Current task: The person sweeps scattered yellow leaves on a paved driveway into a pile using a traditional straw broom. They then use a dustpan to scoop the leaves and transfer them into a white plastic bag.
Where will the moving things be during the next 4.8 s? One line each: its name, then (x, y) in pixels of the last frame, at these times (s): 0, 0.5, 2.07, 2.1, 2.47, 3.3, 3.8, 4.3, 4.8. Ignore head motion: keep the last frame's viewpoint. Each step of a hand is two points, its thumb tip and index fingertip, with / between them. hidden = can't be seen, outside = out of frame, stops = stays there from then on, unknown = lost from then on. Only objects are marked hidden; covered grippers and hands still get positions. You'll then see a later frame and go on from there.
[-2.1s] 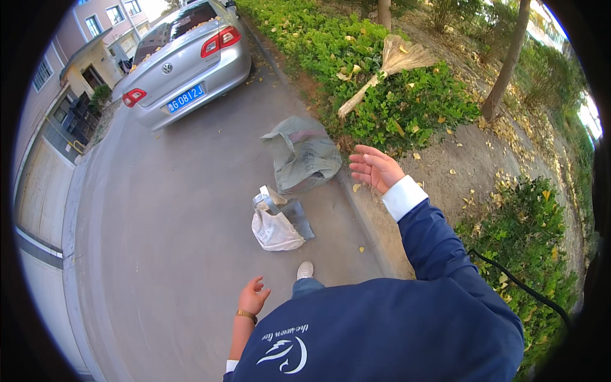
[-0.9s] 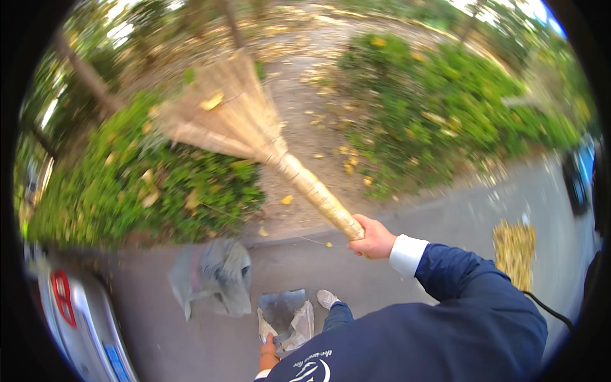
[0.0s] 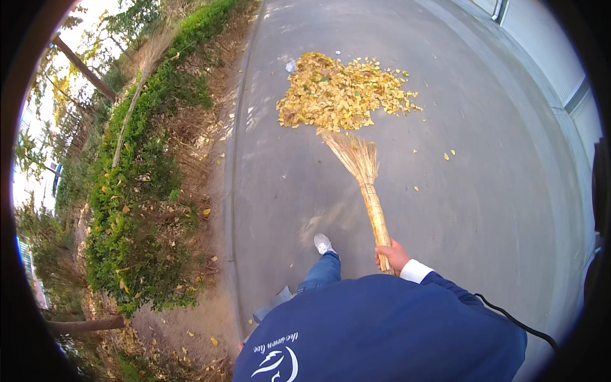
short straw broom: (367, 186) (365, 112) (297, 26) (296, 28) (290, 46) (286, 37) (302, 32) (311, 43) (310, 39)
dustpan with white sack and metal handle: (273, 306) (262, 202) (279, 73) (278, 73) (275, 74) (272, 73) (276, 78) stops
heap of yellow leaves: (342, 94) (342, 94) (342, 94) (342, 94) (326, 100) (325, 93) (330, 101) (335, 109) (329, 109)
left hand: (236, 327)/(248, 335) (226, 203)/(233, 217) (269, 73)/(268, 79) (270, 73)/(269, 79) (270, 74)/(269, 80) (272, 74)/(270, 81) (269, 76)/(268, 80) stops
right hand: (376, 248)/(378, 245) (383, 166)/(384, 170) (315, 43)/(318, 44) (311, 44)/(315, 44) (301, 60)/(301, 61) (314, 42)/(314, 46) (312, 39)/(313, 41) (327, 55)/(331, 57) (334, 45)/(336, 49)

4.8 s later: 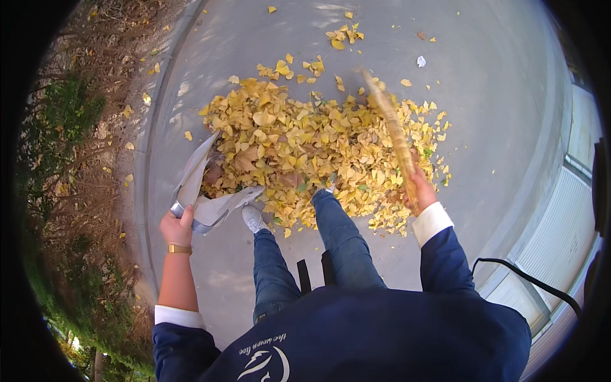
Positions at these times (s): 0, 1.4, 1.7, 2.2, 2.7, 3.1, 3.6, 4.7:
short straw broom: (393, 129) (365, 252) (429, 239) (423, 222) (328, 225) (259, 240) (165, 232) (287, 277)
dustpan with white sack and metal handle: (212, 186) (214, 210) (240, 207) (324, 201) (288, 196) (209, 196) (171, 199) (160, 252)
heap of yellow leaves: (315, 153) (311, 148) (311, 148) (321, 150) (288, 135) (272, 137) (236, 124) (209, 150)
left hand: (190, 206)/(186, 211) (195, 217)/(185, 218) (218, 225)/(203, 225) (316, 211)/(295, 204) (271, 221)/(255, 216) (168, 235)/(167, 237) (141, 243)/(142, 241) (157, 292)/(158, 287)
right hand: (413, 174)/(411, 163) (372, 304)/(380, 281) (416, 263)/(412, 260) (401, 229)/(400, 228) (309, 254)/(310, 233) (282, 276)/(279, 251) (211, 254)/(217, 240) (345, 312)/(347, 303)

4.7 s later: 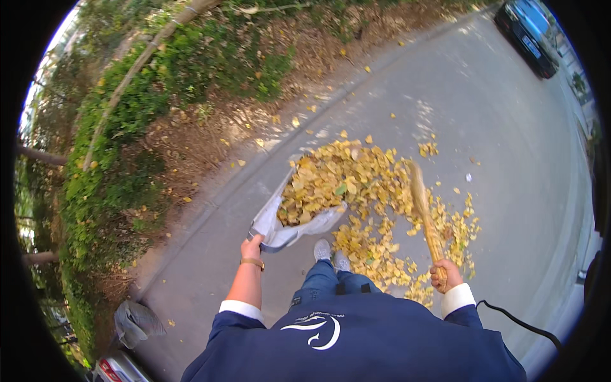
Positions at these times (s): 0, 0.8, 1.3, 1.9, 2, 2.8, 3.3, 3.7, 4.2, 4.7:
short straw broom: (426, 215) (73, 144) (65, 207) hidden hidden hidden hidden hidden hidden hidden
dustpan with white sack and metal handle: (301, 205) (210, 319) (184, 356) (140, 352) (134, 353) (127, 322) (139, 328) (141, 332) (123, 325) (102, 329)
gray-green woven sack: (136, 323) (136, 323) (136, 323) (136, 323) (136, 323) (136, 323) (136, 323) (128, 310) (123, 327) (122, 336)
heap of yellow leaves: (315, 186) (231, 275) (212, 313) (172, 323) (166, 321) (165, 293) (183, 311) (186, 329) (167, 307) (149, 302)
left hand: (261, 236)/(262, 233) (212, 358)/(215, 354) (198, 379)/(201, 374) (140, 363)/(140, 360) (129, 359)/(129, 356) (121, 360)/(119, 356) (136, 342)/(130, 340) (125, 326)/(124, 323) (122, 341)/(123, 339) (115, 345)/(118, 342)
right hand: (436, 263)/(434, 262) (131, 182)/(132, 143) (93, 238)/(82, 224) (160, 354)/(152, 345) (151, 354)/(146, 346) (110, 309)/(109, 303) (115, 319)/(115, 312) (124, 320)/(124, 312) (108, 320)/(108, 313) (80, 318)/(80, 314)

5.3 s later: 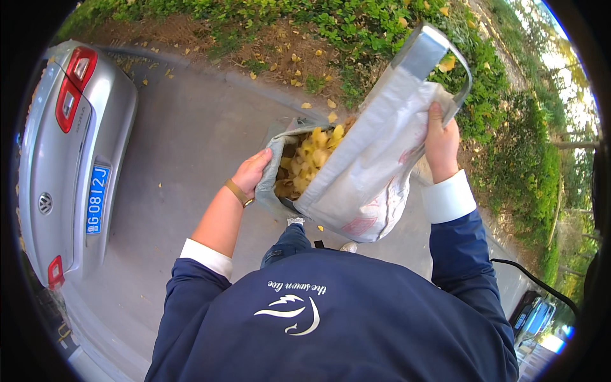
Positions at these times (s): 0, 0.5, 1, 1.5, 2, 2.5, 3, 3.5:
dustpan with white sack and metal handle: (377, 153) (337, 147) (331, 145) (339, 139) (343, 137) (338, 129) (343, 111) (403, 98)
gray-green woven sack: (291, 162) (299, 171) (297, 178) (301, 172) (302, 173) (306, 169) (303, 162) (301, 156)
heap of yellow leaves: (310, 160) (285, 180) (288, 186) (290, 179) (295, 175) (289, 174) (284, 169) (300, 159)
crushed clear plastic bottle: hidden hidden hidden hidden hidden (302, 178) (286, 175) (271, 172)
left hand: (271, 151)/(284, 152) (273, 148)/(278, 140) (281, 164)/(285, 148) (277, 153)/(282, 131) (275, 152)/(282, 123) (269, 128)/(274, 129) (242, 118)/(252, 119) (230, 120)/(240, 118)
right hand: (436, 102)/(431, 97) (354, 77)/(362, 67) (329, 67)/(338, 54) (345, 58)/(351, 44) (338, 57)/(345, 48) (329, 52)/(336, 39) (339, 9)/(349, 3) outside

